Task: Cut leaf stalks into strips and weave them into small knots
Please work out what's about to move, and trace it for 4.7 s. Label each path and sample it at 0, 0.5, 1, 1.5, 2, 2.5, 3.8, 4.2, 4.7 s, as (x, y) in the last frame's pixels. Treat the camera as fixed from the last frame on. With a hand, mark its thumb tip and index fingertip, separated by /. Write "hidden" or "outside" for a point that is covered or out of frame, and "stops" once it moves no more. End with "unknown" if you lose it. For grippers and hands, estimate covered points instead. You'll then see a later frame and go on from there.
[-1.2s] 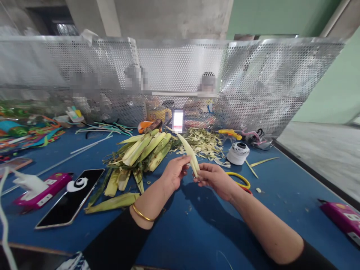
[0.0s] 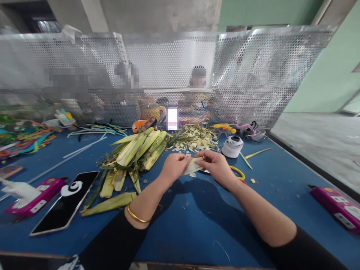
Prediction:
pale green leaf husk, split into strips: (191, 166) (193, 164) (191, 165) (192, 161) (190, 157) (193, 162) (177, 154) (182, 156) (184, 157)
scissors with red and yellow handles: (232, 172) (232, 172) (232, 172) (232, 172) (232, 172) (232, 172) (223, 167) (217, 173) (217, 172)
left hand: (191, 156)/(187, 167) (192, 157)/(191, 166) (192, 156)/(191, 165) (190, 157)/(189, 164) (188, 157)/(187, 164) (196, 158)/(198, 167) (184, 152)/(184, 155) (188, 155)/(188, 158) (191, 157)/(189, 160)
right hand: (196, 161)/(195, 159) (198, 157)/(198, 160) (198, 158)/(199, 161) (204, 154)/(204, 159) (201, 151)/(201, 156) (199, 156)/(200, 161) (214, 167)/(212, 156) (207, 175)/(206, 166) (206, 173)/(205, 167)

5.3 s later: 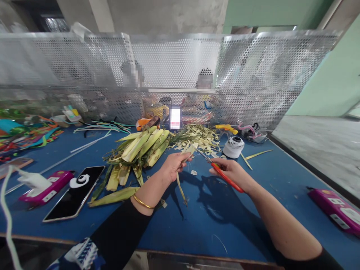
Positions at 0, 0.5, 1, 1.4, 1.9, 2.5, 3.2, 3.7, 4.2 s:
pale green leaf husk, split into strips: (186, 155) (186, 155) (185, 156) (183, 158) (184, 163) (183, 165) (196, 174) (204, 171) (197, 161)
scissors with red and yellow handles: (218, 170) (217, 170) (216, 169) (220, 165) (219, 170) (220, 166) (218, 180) stops
left hand: (192, 154)/(191, 157) (191, 153)/(190, 156) (192, 152)/(190, 157) (192, 152)/(194, 156) (192, 153)/(197, 163) (191, 159)/(197, 155) (192, 153)/(192, 157) (206, 163)/(202, 164) (198, 159)/(197, 162)
right hand: (208, 171)/(206, 166) (208, 173)/(206, 164) (207, 172)/(206, 171) (211, 166)/(213, 161) (210, 175)/(206, 169) (214, 168)/(216, 162) (190, 162)/(197, 168) (201, 158)/(207, 163) (197, 164)/(203, 164)

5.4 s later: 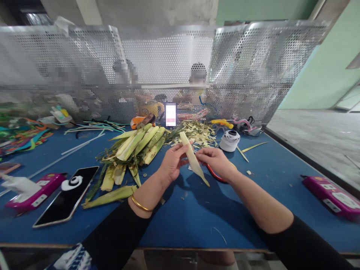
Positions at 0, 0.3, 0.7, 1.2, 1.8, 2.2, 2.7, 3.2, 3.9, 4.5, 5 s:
pale green leaf husk, split into strips: (193, 159) (196, 173) (192, 168) (190, 171) (188, 168) (189, 167) (181, 157) (182, 164) (197, 172) (195, 173) (191, 166)
left hand: (192, 145)/(192, 144) (203, 157)/(203, 157) (198, 156)/(197, 155) (196, 154)/(196, 152) (195, 150)/(193, 151) (195, 152)/(195, 151) (174, 144)/(171, 146) (187, 148)/(186, 150) (199, 153)/(198, 157) (197, 156)/(194, 161) (189, 147)/(185, 155)
right hand: (194, 157)/(196, 159) (199, 149)/(199, 153) (197, 151)/(203, 153) (197, 153)/(200, 154) (196, 153)/(199, 153) (196, 151)/(201, 155) (243, 150)/(243, 153) (219, 142)/(224, 142) (195, 154)/(200, 155) (195, 155)/(202, 158) (205, 145)/(210, 151)

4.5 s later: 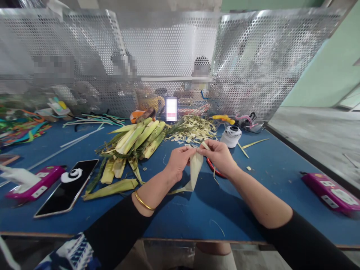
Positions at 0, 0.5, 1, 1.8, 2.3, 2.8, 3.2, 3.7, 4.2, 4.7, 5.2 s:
pale green leaf husk, split into strips: (195, 168) (191, 160) (176, 147) (198, 172) (200, 170) (188, 152) (161, 137) (198, 167) (197, 167) (190, 167) (191, 162)
left hand: (198, 151)/(195, 156) (190, 142)/(186, 150) (164, 136)/(162, 141) (209, 155)/(196, 155) (201, 149)/(198, 155) (185, 142)/(184, 146) (152, 133)/(151, 133) (194, 142)/(195, 148) (205, 154)/(194, 160) (198, 154)/(202, 160) (197, 141)/(204, 165)
right hand: (196, 149)/(203, 153) (207, 140)/(211, 145) unknown

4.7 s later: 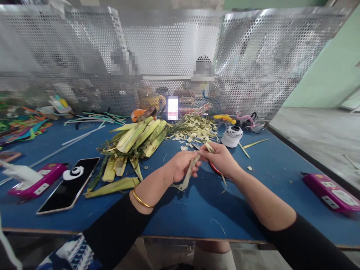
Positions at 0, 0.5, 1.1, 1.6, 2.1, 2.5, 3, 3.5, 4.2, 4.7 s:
pale green leaf husk, split into strips: (191, 167) (192, 161) (200, 152) (197, 153) (197, 152) (194, 146) (196, 150) (187, 163) (190, 156) (196, 156)
left hand: (199, 153)/(203, 159) (199, 140)/(206, 164) (204, 147)/(202, 159) (206, 154)/(205, 158) (197, 145)/(192, 151) (198, 141)/(193, 147) (200, 141)/(202, 149) (194, 137)/(194, 146) (198, 142)/(198, 151) (208, 151)/(206, 160)
right hand: (196, 152)/(202, 155) (196, 154)/(197, 156) (200, 148)/(198, 148) (196, 164)/(191, 155) (205, 141)/(204, 146) (198, 151)/(201, 158) (197, 151)/(200, 158) (203, 143)/(200, 150) (198, 149)/(200, 154) (202, 145)/(204, 150)

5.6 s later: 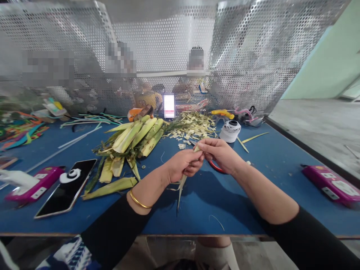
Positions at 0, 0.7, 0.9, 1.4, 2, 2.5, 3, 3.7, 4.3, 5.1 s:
pale green leaf husk, split into strips: (188, 164) (213, 132) (216, 130) (187, 140) (179, 157) (178, 156) (179, 156) (179, 167) (180, 167) (176, 161)
left hand: (206, 151)/(200, 161) (192, 142)/(190, 151) (181, 136)/(180, 145) (193, 141)/(197, 146) (180, 140)/(180, 141) (177, 132)/(181, 141) (183, 138)/(186, 139) (191, 138)/(191, 145) (202, 147)/(205, 156) (184, 137)/(187, 140)
right hand: (197, 144)/(197, 151) (235, 117)/(236, 124) (240, 116)/(238, 122) (195, 155)/(190, 154) (184, 178)/(187, 181) (180, 184)/(184, 186) (181, 185)/(185, 188) (193, 150)/(191, 150) (198, 143)/(198, 148) (211, 139)/(214, 142)

